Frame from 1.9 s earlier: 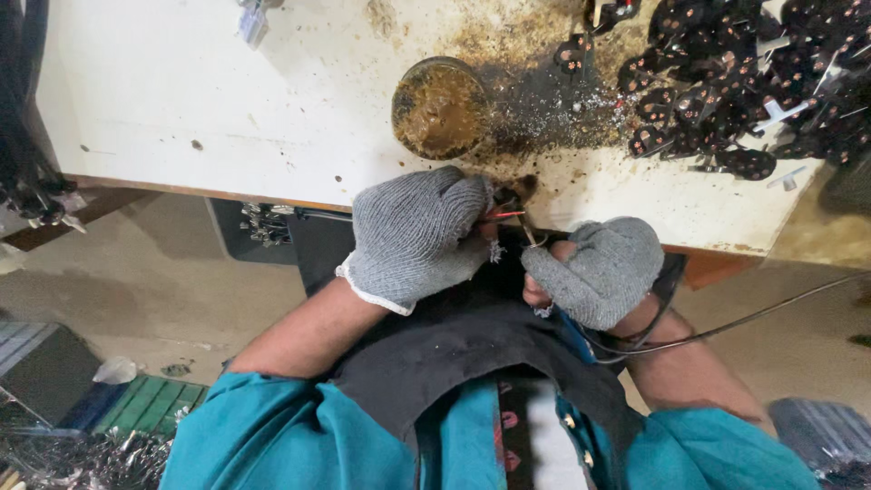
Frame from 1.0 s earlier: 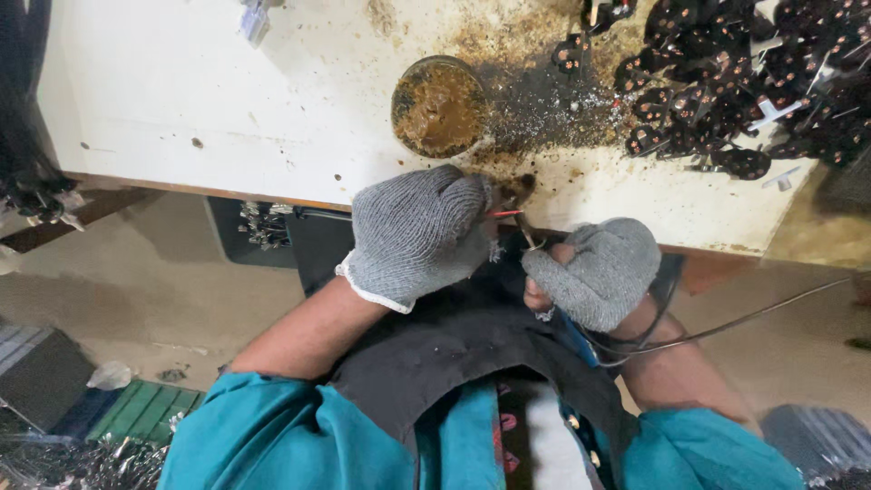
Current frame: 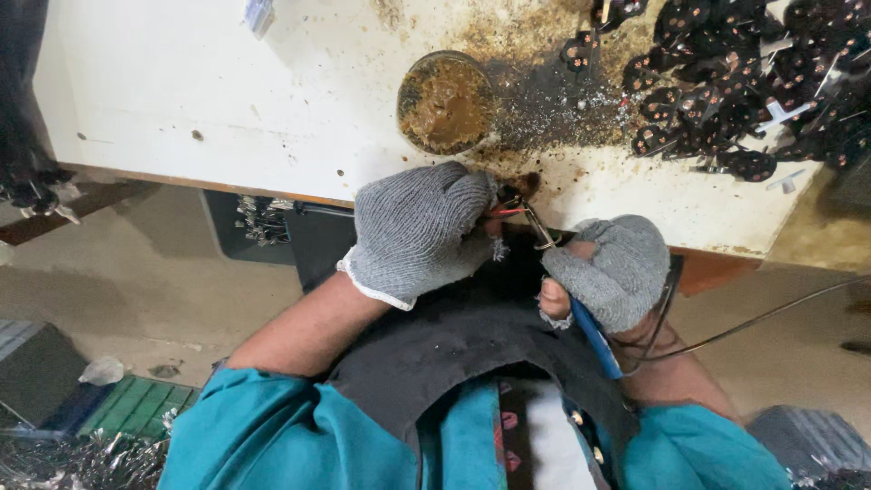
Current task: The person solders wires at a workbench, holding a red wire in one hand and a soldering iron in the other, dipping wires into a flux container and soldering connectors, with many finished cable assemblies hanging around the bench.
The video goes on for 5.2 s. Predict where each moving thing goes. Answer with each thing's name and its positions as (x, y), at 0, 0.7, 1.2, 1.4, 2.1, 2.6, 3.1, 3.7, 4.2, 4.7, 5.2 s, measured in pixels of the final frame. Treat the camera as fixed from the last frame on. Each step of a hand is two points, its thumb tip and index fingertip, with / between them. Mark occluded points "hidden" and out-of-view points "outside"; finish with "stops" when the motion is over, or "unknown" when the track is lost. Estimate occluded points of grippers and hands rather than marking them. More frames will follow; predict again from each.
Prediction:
blue-handled soldering iron: (576, 299) (583, 298) (622, 221) (595, 229) (605, 225) (615, 238) (620, 235) (624, 227) (630, 276) (659, 228) (629, 233)
black cable with red and green wires: (408, 215) (409, 215) (408, 213) (408, 216) (408, 215) (406, 216) (427, 229) (426, 230) (418, 240) (328, 177) (350, 239)
round black connector: (508, 195) (508, 195) (508, 195) (508, 195) (508, 195) (517, 187) (517, 190) (507, 180) (473, 201) (386, 81) (402, 168)
left hand: (495, 233)/(489, 193) (494, 230)/(486, 194) (491, 228)/(488, 192) (492, 224)/(489, 193) (494, 225)/(485, 197) (504, 241)/(489, 189) (495, 238)/(491, 218) (506, 239)/(484, 229) (482, 259)/(469, 244) (409, 149)/(387, 145) (406, 212)/(387, 225)
right hand: (533, 290)/(547, 269) (534, 282)/(551, 260) (551, 216)/(588, 181) (532, 204)/(541, 190) (542, 213)/(594, 198) (520, 215)/(528, 213) (527, 226)/(547, 219) (527, 233)/(546, 220) (529, 258)/(538, 241) (567, 195)/(655, 209) (547, 205)/(560, 197)

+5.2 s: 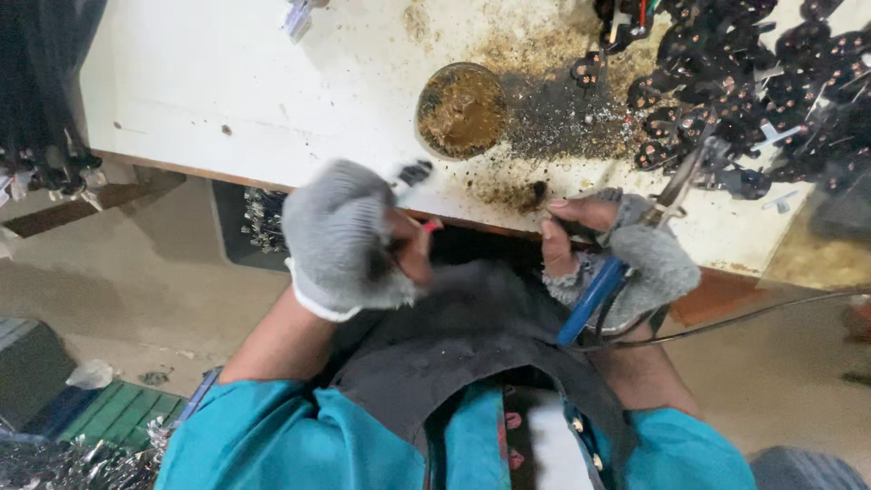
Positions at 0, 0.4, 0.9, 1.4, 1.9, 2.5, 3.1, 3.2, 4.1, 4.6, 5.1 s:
blue-handled soldering iron: (630, 248) (606, 251) (571, 239) (568, 242) (578, 294) (556, 304) (561, 300) (573, 301) (552, 306) (570, 320) (571, 323)
black cable with red and green wires: (361, 238) (423, 251) (412, 233) (414, 232) (413, 231) (413, 229) (418, 222) stops
round black connector: (415, 173) (516, 227) (501, 209) (504, 205) stops
left hand: (416, 215)/(397, 226) (503, 271)/(492, 241) (482, 242)/(479, 211) (490, 236)/(483, 215) (498, 217)/(489, 208) (504, 217)/(484, 219) (499, 220)/(493, 206) (502, 220)/(495, 205) (492, 237)/(497, 202) (499, 228)/(497, 207) (502, 223)/(495, 205)
right hand: (551, 219)/(564, 211) (533, 232)/(537, 218) (518, 217)/(530, 218) (520, 225)/(529, 212) (532, 304)/(559, 245) (528, 284)/(552, 298) (534, 281)/(537, 263) (540, 292)/(548, 269) (530, 288)/(528, 280) (534, 310)/(547, 303) (529, 312)/(542, 310)

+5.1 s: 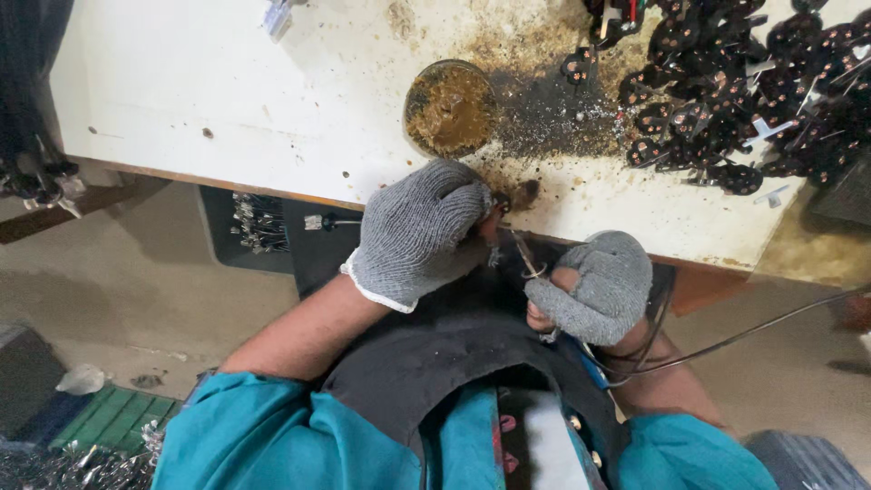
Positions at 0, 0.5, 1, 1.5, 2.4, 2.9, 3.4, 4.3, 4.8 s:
blue-handled soldering iron: (565, 320) (616, 263) (605, 244) (607, 229) (624, 233) (564, 233) (619, 219) (567, 255) (590, 232)
black cable with red and green wires: (408, 220) (409, 219) (410, 219) (408, 217) (408, 217) (375, 239) outside outside outside
round black connector: (501, 201) (503, 200) (500, 201) (499, 201) (500, 200) (484, 200) (510, 157) (604, 1) (604, 1)
left hand: (494, 221)/(486, 204) (494, 219)/(490, 197) (490, 226)/(485, 205) (486, 221)/(484, 204) (488, 221)/(479, 206) (406, 249)/(410, 205) unknown
right hand: (523, 309)/(535, 307) (551, 244)/(563, 228) (540, 227)/(591, 205) (542, 217)/(567, 207) (539, 208)/(567, 191) (510, 208)/(502, 195) (544, 196)/(618, 191) (501, 225)/(505, 223) (513, 223)/(541, 214)

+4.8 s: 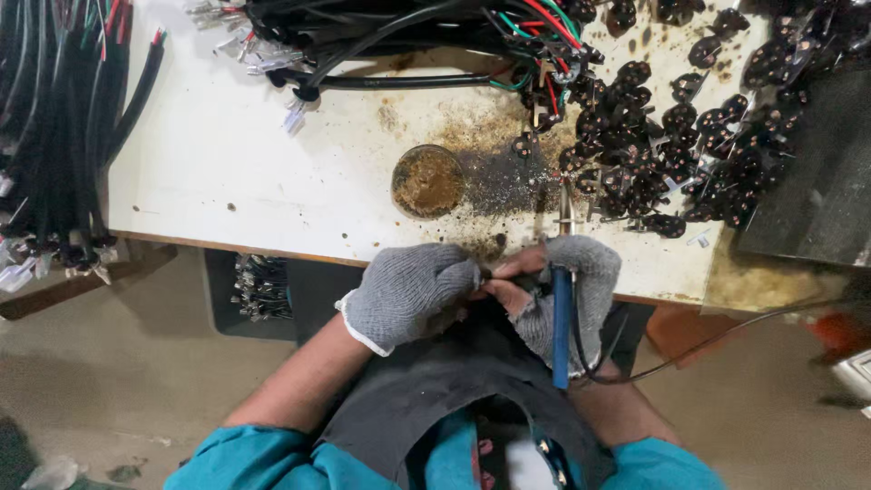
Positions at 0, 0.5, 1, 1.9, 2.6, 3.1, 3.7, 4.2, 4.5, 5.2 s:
blue-handled soldering iron: (562, 279) (542, 272) (555, 265) (561, 278) (578, 281) (580, 298) (585, 288) (584, 306) (569, 278) (543, 292)
black cable with red and green wires: hidden hidden hidden (296, 259) (434, 296) (428, 290) (429, 294) (423, 317) (342, 238) (384, 297)
left hand: (465, 311)/(469, 281) (453, 318)/(470, 285) (414, 248)/(416, 248) (303, 259)/(286, 250) (476, 302)/(469, 285) (468, 293)/(473, 278) (479, 303)/(464, 287) (469, 312)/(457, 301) (393, 216)/(379, 217) (439, 300)/(427, 284)
right hand: (494, 274)/(518, 265) (496, 254)/(526, 229) (496, 243)/(521, 241) (492, 266)/(519, 253) (492, 294)/(504, 284) (501, 296)/(527, 288) (492, 305)/(501, 292) (511, 300)/(519, 290) (517, 256)/(529, 254) (485, 282)/(518, 269)

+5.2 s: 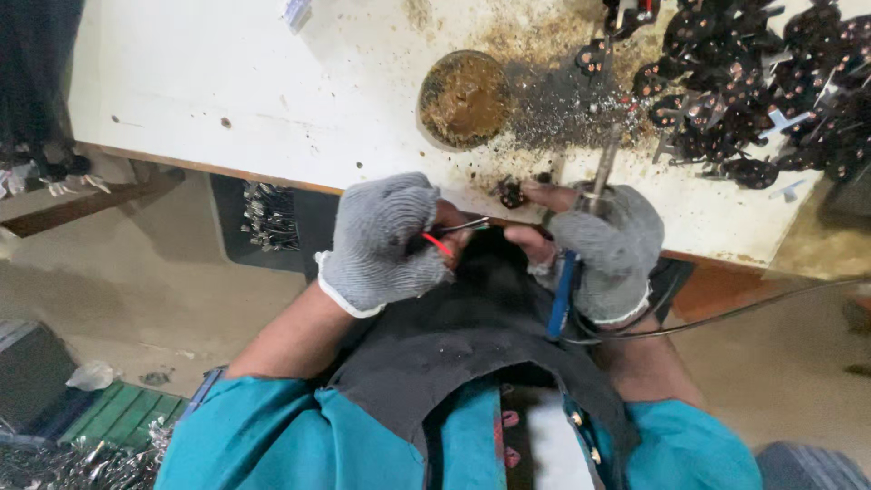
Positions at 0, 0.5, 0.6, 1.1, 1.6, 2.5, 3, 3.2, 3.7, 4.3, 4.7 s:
blue-handled soldering iron: (577, 242) (580, 291) (575, 296) (576, 296) (574, 298) (557, 303) (576, 299) (570, 301) (558, 305) (617, 272) (601, 226)
black cable with red and green wires: (401, 238) (423, 225) stops
left hand: (461, 244)/(450, 227) (495, 236)/(483, 205) (495, 233)/(481, 203) (496, 237)/(484, 203) (494, 233)/(489, 197) (494, 225)/(488, 199) (496, 228)/(490, 195) (494, 230)/(485, 199) (493, 231)/(489, 199) (495, 230)/(487, 197) (499, 224)/(492, 197)
right hand: (512, 227)/(551, 215) (541, 288)/(559, 256) (537, 284)/(548, 265) (535, 286)/(547, 266) (533, 288)/(547, 268) (527, 276)/(545, 288) (541, 284)/(551, 267) (536, 289)/(549, 271) (530, 279)/(555, 291) (561, 273)/(582, 245) (537, 212)/(568, 197)

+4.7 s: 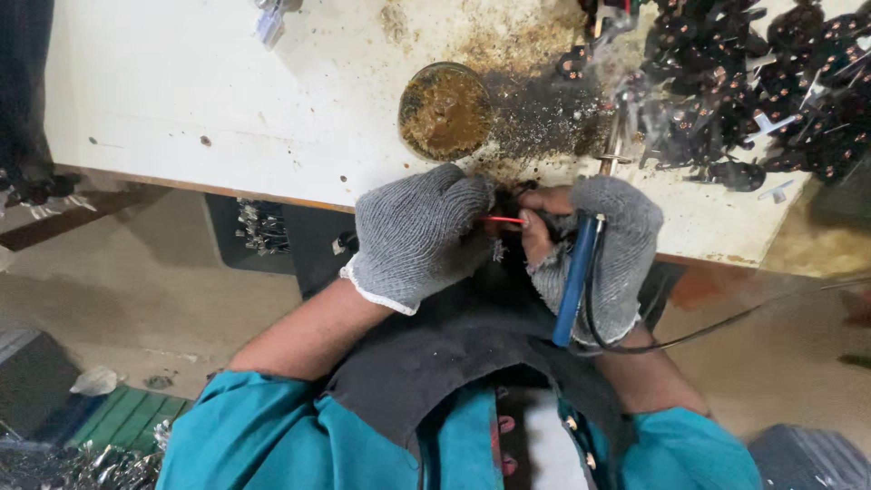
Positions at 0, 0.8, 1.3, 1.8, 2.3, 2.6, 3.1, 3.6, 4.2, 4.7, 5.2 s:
blue-handled soldering iron: (592, 227) (611, 246) (616, 273) (607, 241) (632, 228) (615, 232) (599, 265) (561, 241) (545, 235) (559, 290) (542, 302)
black cable with red and green wires: (419, 229) (423, 231) (428, 254) (431, 254) (325, 170) (340, 172) (432, 265) (405, 237) (404, 232) stops
round black connector: (505, 203) (507, 203) (482, 178) (485, 190) (357, 66) (369, 62) (500, 231) (480, 204) (480, 201) (486, 203) (489, 202)
left hand: (490, 227)/(482, 201) (492, 260)/(490, 203) (493, 258)/(482, 244) (494, 275)/(479, 254) (402, 143)/(375, 147) (412, 149)/(388, 151) (489, 303)/(481, 294) (464, 237)/(454, 208) (471, 240)/(459, 206) (475, 221)/(467, 206) (475, 230)/(474, 203)
right hand: (528, 215)/(558, 199) (517, 247)/(531, 238) (524, 261)/(534, 250) (521, 265)/(534, 252) (560, 201)/(572, 201) (542, 205)/(553, 210) (506, 240)/(525, 212) (513, 224)/(533, 181) (530, 214)/(521, 185) (516, 305)/(533, 256) (519, 284)/(534, 287)

